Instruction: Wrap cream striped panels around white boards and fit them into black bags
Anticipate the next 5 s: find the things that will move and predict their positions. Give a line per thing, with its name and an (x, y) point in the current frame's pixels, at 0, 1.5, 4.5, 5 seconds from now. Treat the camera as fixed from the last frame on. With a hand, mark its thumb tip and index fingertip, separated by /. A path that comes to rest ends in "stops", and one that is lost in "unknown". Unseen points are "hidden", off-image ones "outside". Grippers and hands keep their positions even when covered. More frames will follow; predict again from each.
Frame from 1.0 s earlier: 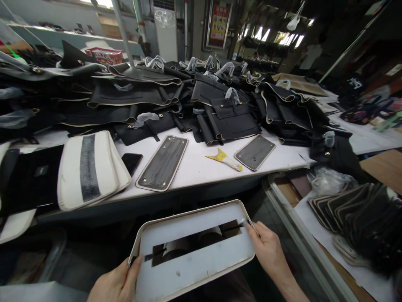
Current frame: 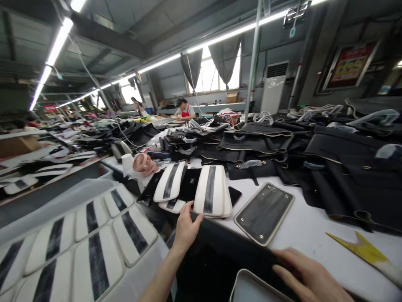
black bag with white base board: (258, 291) (258, 291) outside outside
cream panel with dark stripe: (210, 190) hidden outside outside
left hand: (202, 213)/(194, 202) (225, 222)/(236, 200) (240, 290)/(251, 297) outside/(238, 301)

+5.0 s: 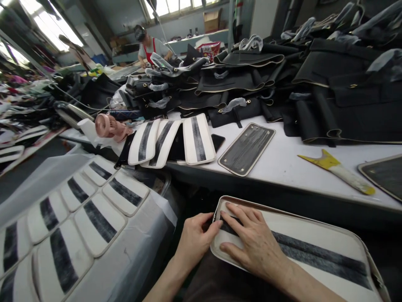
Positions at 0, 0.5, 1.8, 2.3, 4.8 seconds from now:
black bag with white base board: (295, 253) (297, 255) (299, 253) (293, 246) (272, 244)
cream panel with dark stripe: (295, 250) (298, 249) (301, 250) (295, 241) (284, 246)
left hand: (219, 221)/(221, 218) (217, 220)/(215, 234) (226, 220)/(215, 215) (227, 217)/(216, 212) outside/(395, 298)
right hand: (226, 243)/(221, 214) (226, 241)/(222, 212) (224, 244)/(225, 209) (221, 243)/(225, 202) outside/(353, 251)

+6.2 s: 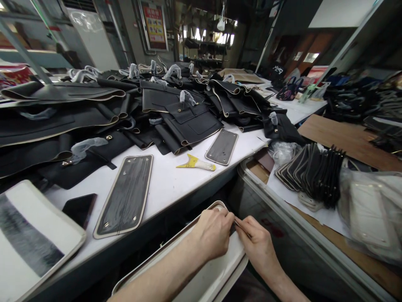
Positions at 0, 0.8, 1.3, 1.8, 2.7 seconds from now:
black bag with white base board: (185, 264) (188, 262) (189, 266) (187, 266) (189, 272)
left hand: (227, 231)/(230, 227) (226, 228)/(235, 220) (226, 231)/(236, 224) (213, 249)/(219, 243) (187, 278)/(186, 255)
right hand: (237, 225)/(231, 224) (236, 230)/(230, 220) (230, 215)/(233, 224) (225, 225)/(235, 228) (217, 232)/(207, 219)

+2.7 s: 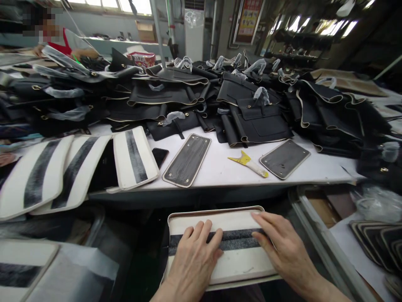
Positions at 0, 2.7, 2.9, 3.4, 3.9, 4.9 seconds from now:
black bag with white base board: (220, 245) (221, 232) (222, 243) (225, 248) (219, 251) (199, 251)
cream panel with dark stripe: (221, 242) (220, 240) (220, 243) (227, 248) (220, 250) (203, 252)
left hand: (217, 248)/(221, 231) (243, 222)/(248, 210) (243, 226)/(246, 216) (215, 220)/(215, 217) (192, 221)/(196, 218) (173, 219)/(181, 220)
right hand: (256, 233)/(251, 215) (216, 198)/(220, 208) (214, 194)/(219, 211) (217, 202)/(219, 214) (208, 209)/(213, 219) (186, 212)/(188, 219)

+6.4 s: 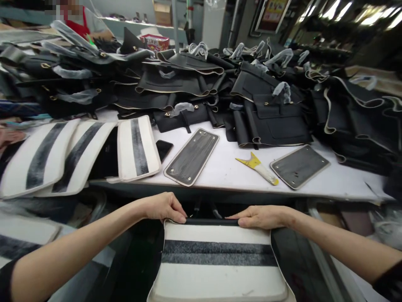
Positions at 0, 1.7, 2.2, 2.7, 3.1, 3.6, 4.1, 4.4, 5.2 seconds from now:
black bag with white base board: (219, 254) (220, 271) (218, 264) (211, 257) (220, 270) (222, 266) stops
cream panel with dark stripe: (219, 254) (221, 265) (220, 258) (213, 251) (221, 264) (223, 259) stops
left hand: (186, 222)/(187, 221) outside (260, 290)/(255, 299) (260, 292)/(257, 301) (261, 291)/(257, 300) outside (227, 295)/outside outside (164, 301)/outside

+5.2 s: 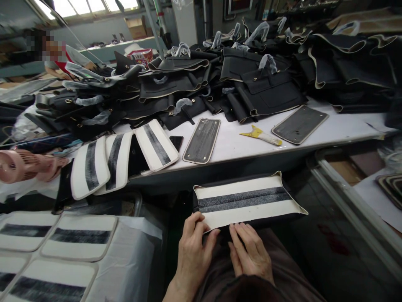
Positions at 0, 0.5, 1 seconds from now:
left hand: (212, 231)/(211, 234) (210, 226)/(207, 218) (216, 225)/(226, 192)
right hand: (233, 244)/(230, 228) (226, 242)/(219, 231) (256, 199)/(247, 191)

